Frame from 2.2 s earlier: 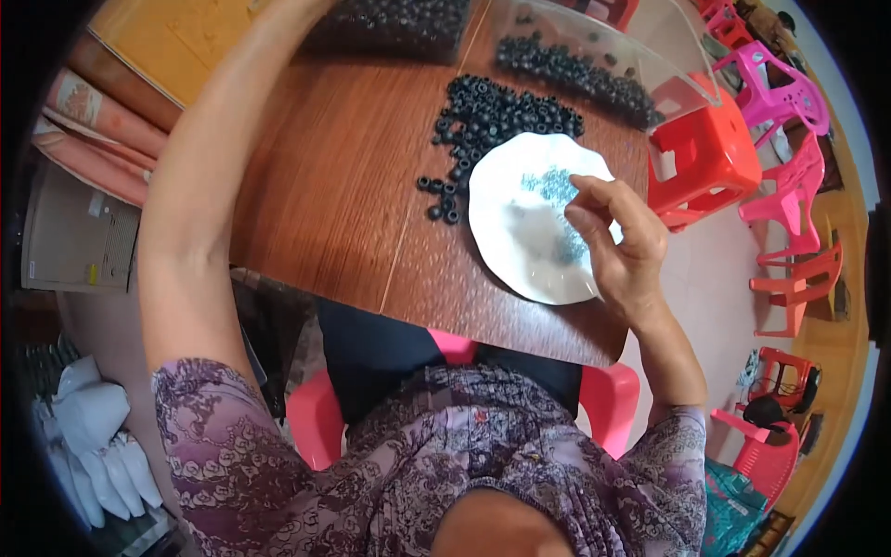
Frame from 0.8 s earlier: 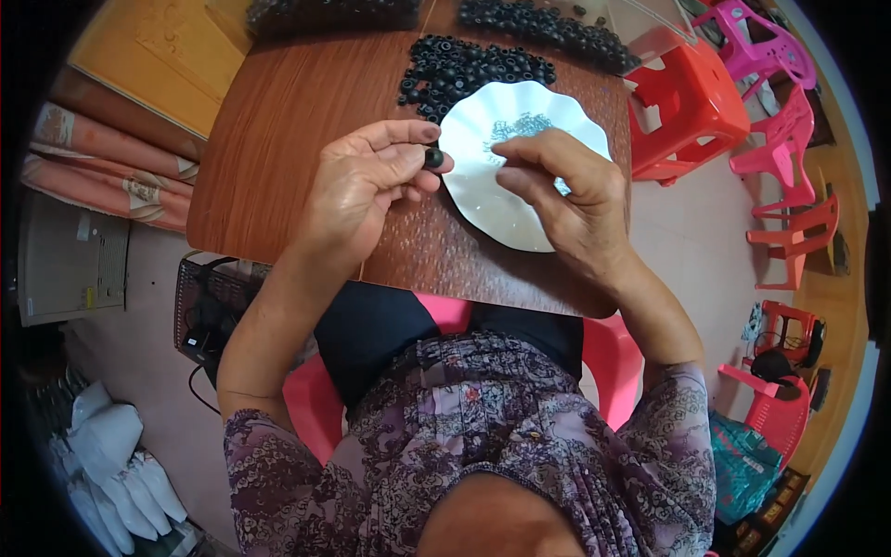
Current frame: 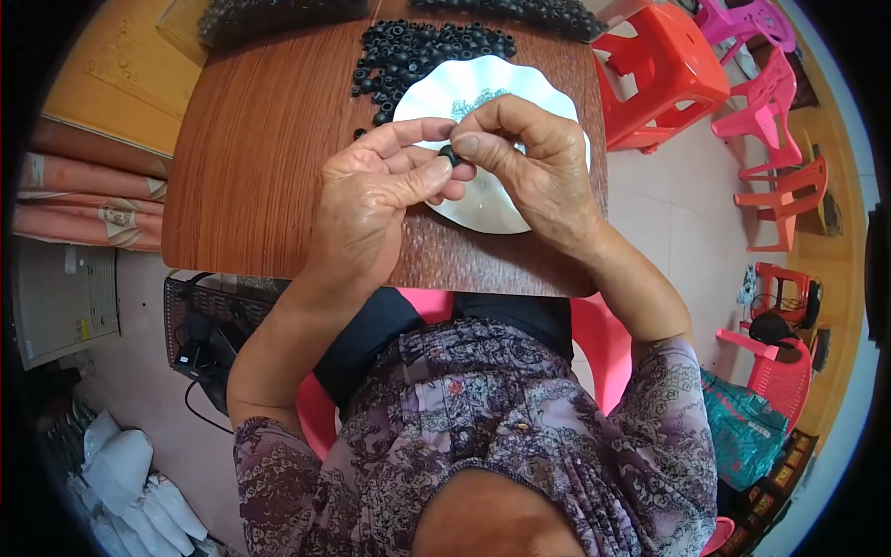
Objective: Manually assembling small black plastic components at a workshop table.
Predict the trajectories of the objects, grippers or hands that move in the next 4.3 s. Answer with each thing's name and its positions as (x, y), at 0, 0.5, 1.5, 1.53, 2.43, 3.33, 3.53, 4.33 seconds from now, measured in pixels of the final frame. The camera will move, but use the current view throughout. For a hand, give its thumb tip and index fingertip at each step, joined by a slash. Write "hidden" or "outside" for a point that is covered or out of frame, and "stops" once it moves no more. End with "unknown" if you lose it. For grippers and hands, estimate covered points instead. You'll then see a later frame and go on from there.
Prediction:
black plastic cap: (450, 155) (410, 137) (457, 153) (459, 151) (352, 116) (296, 130) (296, 132) (420, 133)
left hand: (443, 154)/(454, 134) (397, 138)/(414, 127) (448, 160)/(456, 141) (449, 160)/(457, 141) (353, 124)/(370, 109) (303, 135)/(311, 125) (303, 137)/(311, 127) (413, 137)/(423, 127)
right hand: (462, 141)/(465, 143) (505, 163)/(496, 149) (477, 164)/(480, 145) (477, 164)/(480, 144) (464, 126)/(450, 109) (346, 109)/(344, 96) (345, 107)/(351, 91) (465, 100)/(461, 107)

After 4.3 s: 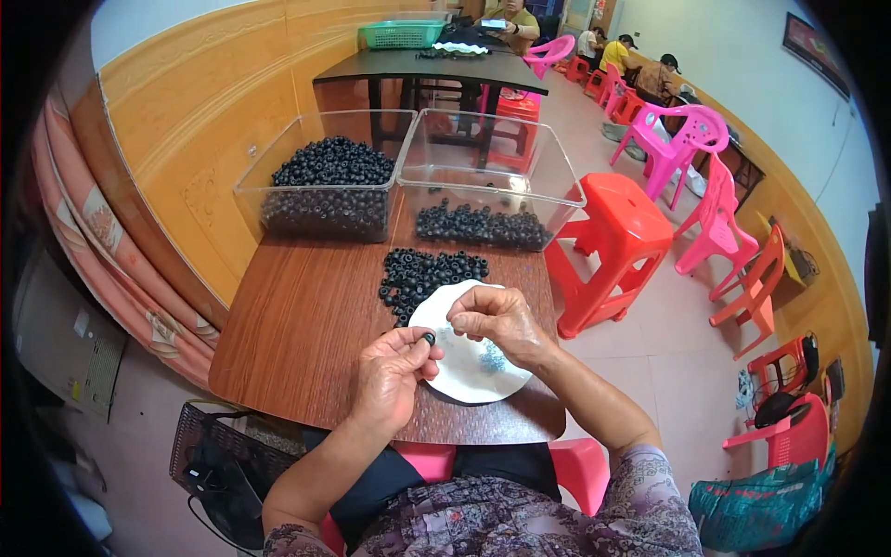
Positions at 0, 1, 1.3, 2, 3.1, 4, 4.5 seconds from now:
black plastic cap: (429, 338) (446, 343) (448, 344) (451, 345) (456, 337) (457, 341) (463, 345)
small black plastic insert: hidden (454, 327) (454, 333) (453, 338) hidden (468, 338) (478, 336)
left hand: (423, 340)/(429, 334) (440, 346)/(444, 339) (443, 347)/(446, 338) (448, 347)/(449, 335) (452, 348)/(451, 331) (456, 347)/(455, 332) (461, 349)/(461, 337)
right hand: (454, 316)/(452, 320) (458, 332)/(454, 322) (460, 337)/(456, 328) (460, 343)/(459, 333) (468, 339)/(467, 329) (472, 346)/(469, 327) (479, 345)/(478, 324)

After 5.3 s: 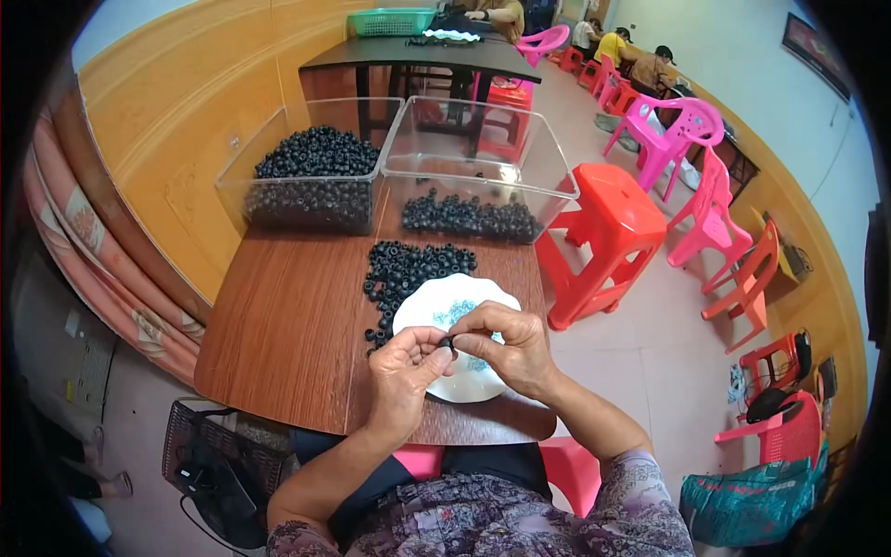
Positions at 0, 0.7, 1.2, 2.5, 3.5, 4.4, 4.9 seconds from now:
left hand: (447, 348)/(448, 334) (450, 347)/(450, 331) (450, 350)/(449, 335) (447, 339)/(445, 326) (453, 342)/(457, 334) (438, 339)/(441, 332) (341, 174)/(339, 166)
right hand: (461, 342)/(457, 334) (459, 343)/(455, 334) (461, 342)/(459, 332) (459, 349)/(458, 323) (457, 352)/(462, 331) (447, 356)/(443, 326) (482, 335)/(483, 313)

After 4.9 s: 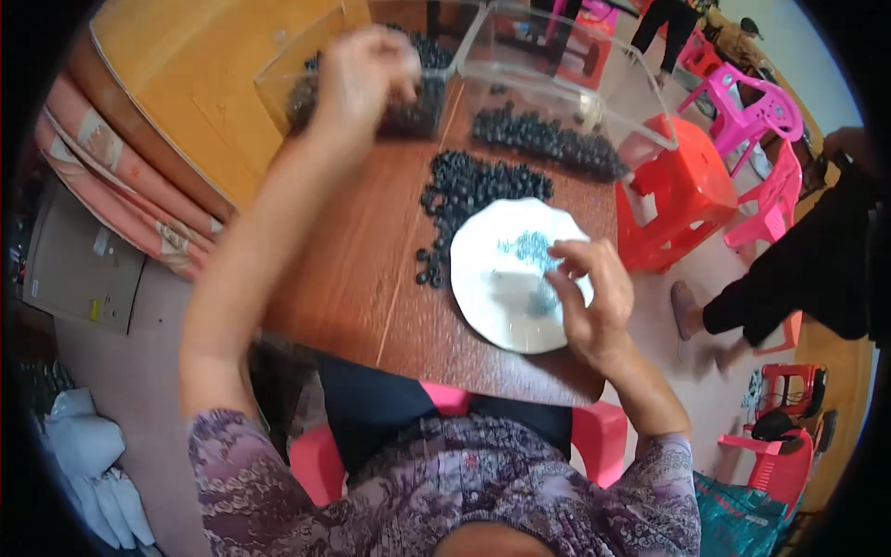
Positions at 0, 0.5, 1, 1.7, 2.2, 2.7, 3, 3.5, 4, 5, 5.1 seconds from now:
black plastic cap: (423, 255) (423, 255) (416, 247) (483, 294) (506, 292) (502, 292) (496, 267) (452, 253) (457, 266) (491, 274) (476, 259)
left hand: (402, 64)/(400, 56) (407, 169)/(416, 154) (416, 247)/(426, 233) (473, 279)/(477, 242) (492, 285)/(500, 275) (486, 282)/(500, 273) (473, 245)/(495, 245) (430, 241)/(446, 236) (449, 261)/(460, 252) (494, 269)/(506, 262) (477, 256)/(493, 250)
right hand: (551, 275)/(560, 252) (561, 277)/(560, 266) (544, 287)/(541, 277) (485, 298)/(483, 273) (501, 294)/(509, 276) (505, 294)/(506, 273) (521, 266)/(515, 239) (508, 270)/(507, 261) (510, 276)/(515, 265) (519, 285)/(516, 271) (508, 280)/(500, 262)

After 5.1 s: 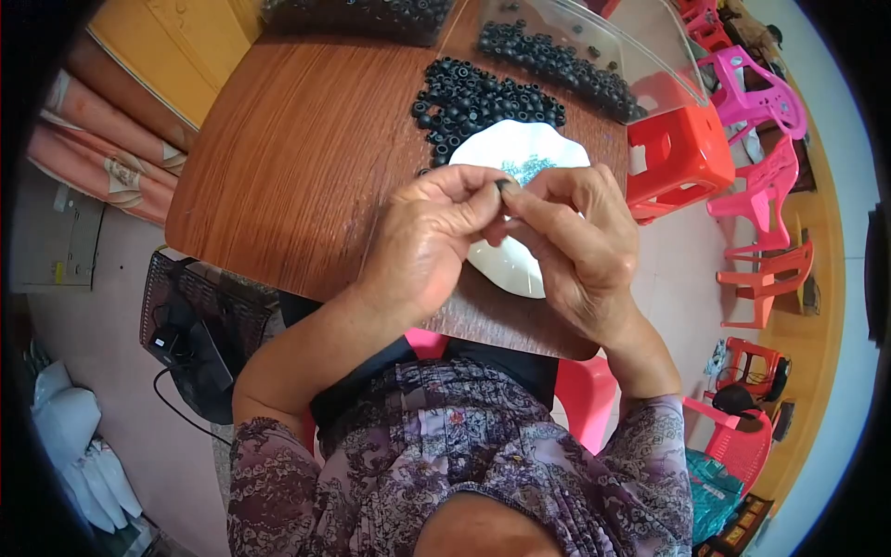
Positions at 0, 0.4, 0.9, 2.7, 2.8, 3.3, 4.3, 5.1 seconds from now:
black plastic cap: (503, 188) (370, 129) (365, 135) (520, 201) (518, 200) (518, 207) (523, 203) (520, 175)
left hand: (489, 185)/(506, 179) (353, 130)/(377, 124) (348, 136)/(368, 134) (509, 204)/(517, 187) (511, 206)/(518, 188) (515, 212)/(517, 197) (519, 203)/(523, 196) (514, 172)/(519, 165)
right hand: (525, 219)/(523, 195) (457, 143)/(440, 132) (422, 137)/(421, 130) (544, 210)/(551, 193) (544, 207)/(552, 190) (540, 203)/(541, 185) (530, 219)/(540, 194) (522, 187)/(535, 171)

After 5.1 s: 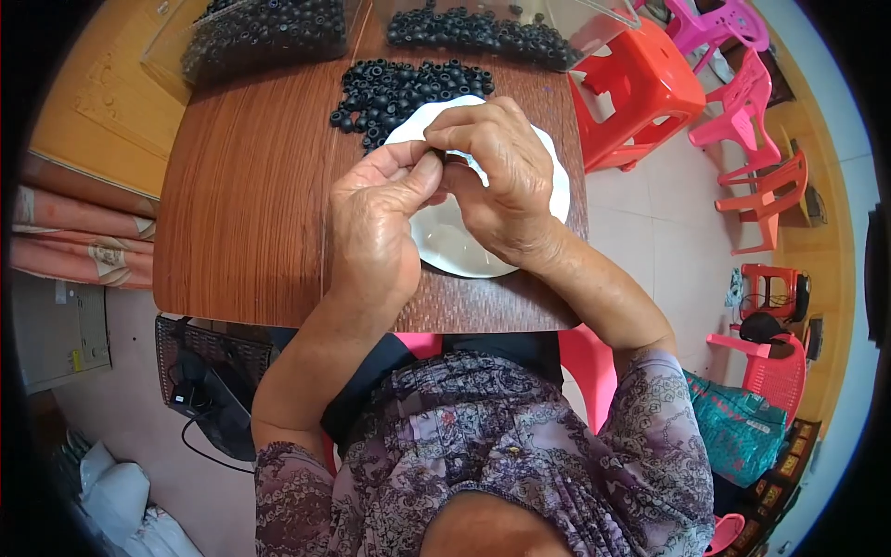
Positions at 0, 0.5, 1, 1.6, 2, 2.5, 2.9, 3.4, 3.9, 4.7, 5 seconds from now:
black plastic cap: (439, 155) (431, 148) (424, 142) (437, 163) (433, 159) hidden hidden hidden hidden hidden hidden
black plastic cap: hidden hidden hidden hidden hidden hidden (350, 100) (322, 124) (321, 144) (415, 167) (431, 160)
left hand: (431, 154)/(440, 145) (439, 151)/(443, 140) (416, 149)/(422, 141) (422, 163)/(437, 163) (418, 158)/(435, 157) (299, 21)/(298, 13) outside (331, 129)/(335, 114) (318, 133)/(335, 126) (415, 160)/(421, 142) (360, 125)/(382, 119)
right hand: (446, 166)/(447, 146) (444, 165)/(446, 136) (427, 167)/(423, 129) (443, 175)/(434, 135) (431, 178)/(431, 145) (452, 155)/(442, 101) (484, 149)/(473, 128) (483, 168)/(470, 152) (412, 158)/(405, 137) (428, 166)/(435, 144) (449, 151)/(448, 130)

